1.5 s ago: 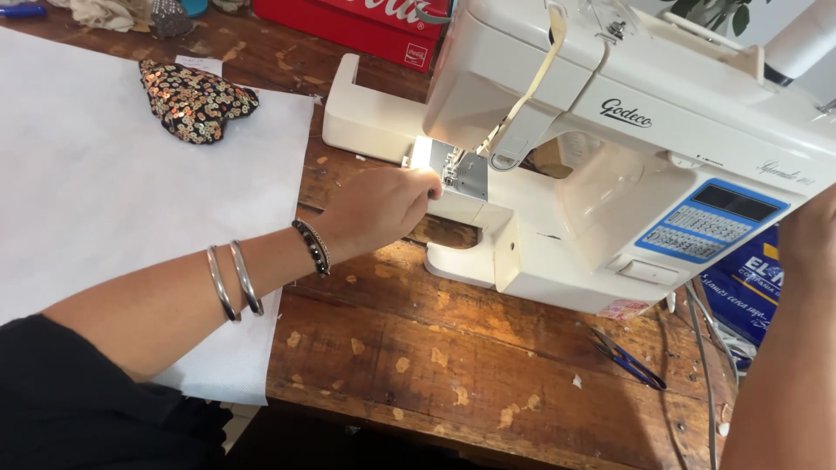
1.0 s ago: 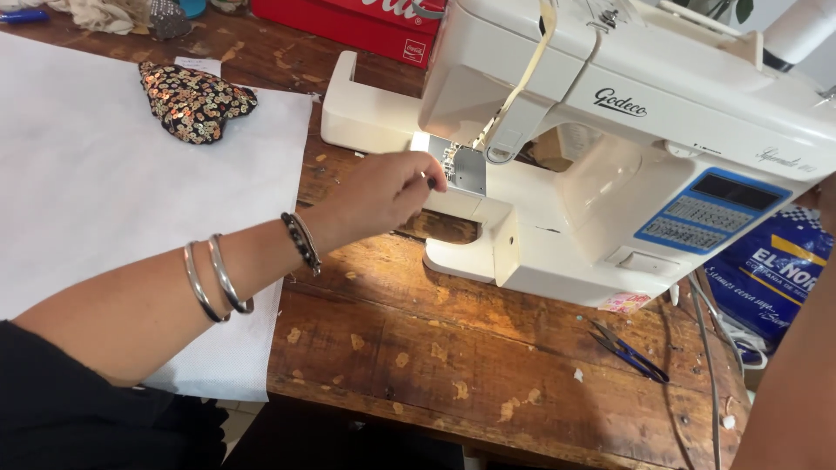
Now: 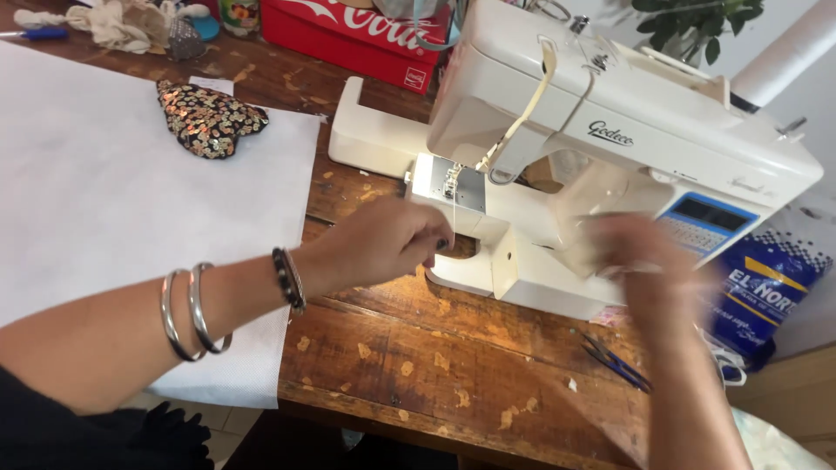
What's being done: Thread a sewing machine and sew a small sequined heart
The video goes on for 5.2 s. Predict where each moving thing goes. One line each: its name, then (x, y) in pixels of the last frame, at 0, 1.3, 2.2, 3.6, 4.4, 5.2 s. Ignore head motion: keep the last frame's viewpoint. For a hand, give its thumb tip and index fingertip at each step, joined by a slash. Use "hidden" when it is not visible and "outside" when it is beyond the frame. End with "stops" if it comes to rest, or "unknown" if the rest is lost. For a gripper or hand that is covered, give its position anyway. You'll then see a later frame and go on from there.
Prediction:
white sewing machine extension table: (375, 138) (375, 138) (375, 138) (385, 102) (456, 246) (431, 247)
white sewing thread: (453, 209) (480, 212) (450, 225) hidden hidden hidden
left hand: (433, 240)/(452, 246) (439, 188)/(441, 197) (428, 256)/(455, 203) (334, 96)/(375, 47) (430, 278)/(473, 220) (445, 216)/(426, 185)
right hand: (684, 229)/(679, 202) (505, 220)/(503, 218) (458, 241)/(461, 243) (545, 232)/(531, 214) (473, 314)/(495, 256) (462, 293)/(490, 238)

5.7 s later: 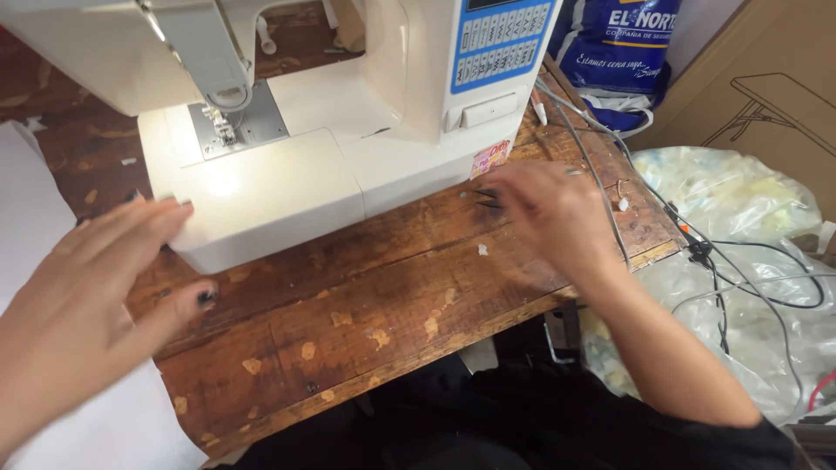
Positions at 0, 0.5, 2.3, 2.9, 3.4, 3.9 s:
blue thread snips: (494, 198) (509, 193) hidden (117, 107) hidden hidden
left hand: (205, 288)/(192, 215) (287, 457)/(302, 363) unknown
right hand: (497, 191)/(483, 186) (518, 200)/(508, 181) (519, 197)/(520, 174) (538, 180)/(546, 175) (539, 174)/(549, 172) (542, 177)/(533, 168)

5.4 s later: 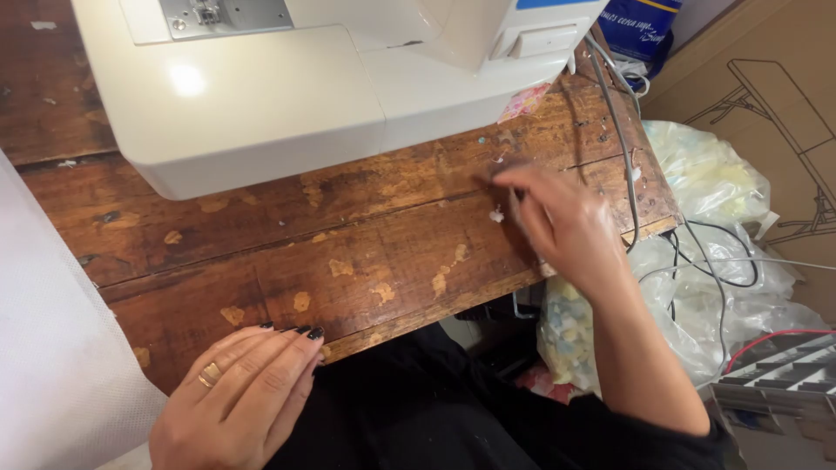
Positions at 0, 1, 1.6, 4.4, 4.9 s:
right hand: (528, 198)/(502, 189) (515, 244)/(497, 236) (511, 252)/(494, 216) (530, 295)/(526, 288) (533, 300)/(525, 292)

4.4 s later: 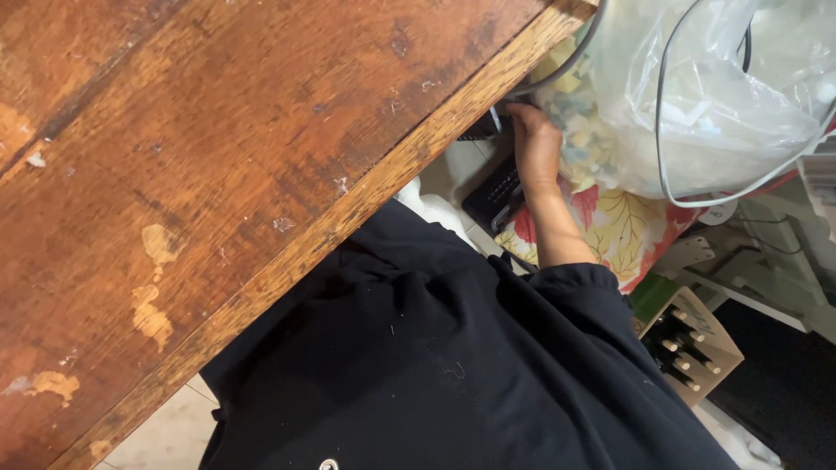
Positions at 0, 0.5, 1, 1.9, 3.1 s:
right hand: (515, 114)/(506, 108) (519, 122)/(505, 116) (484, 150)/(487, 148) (310, 228)/(292, 215) outside

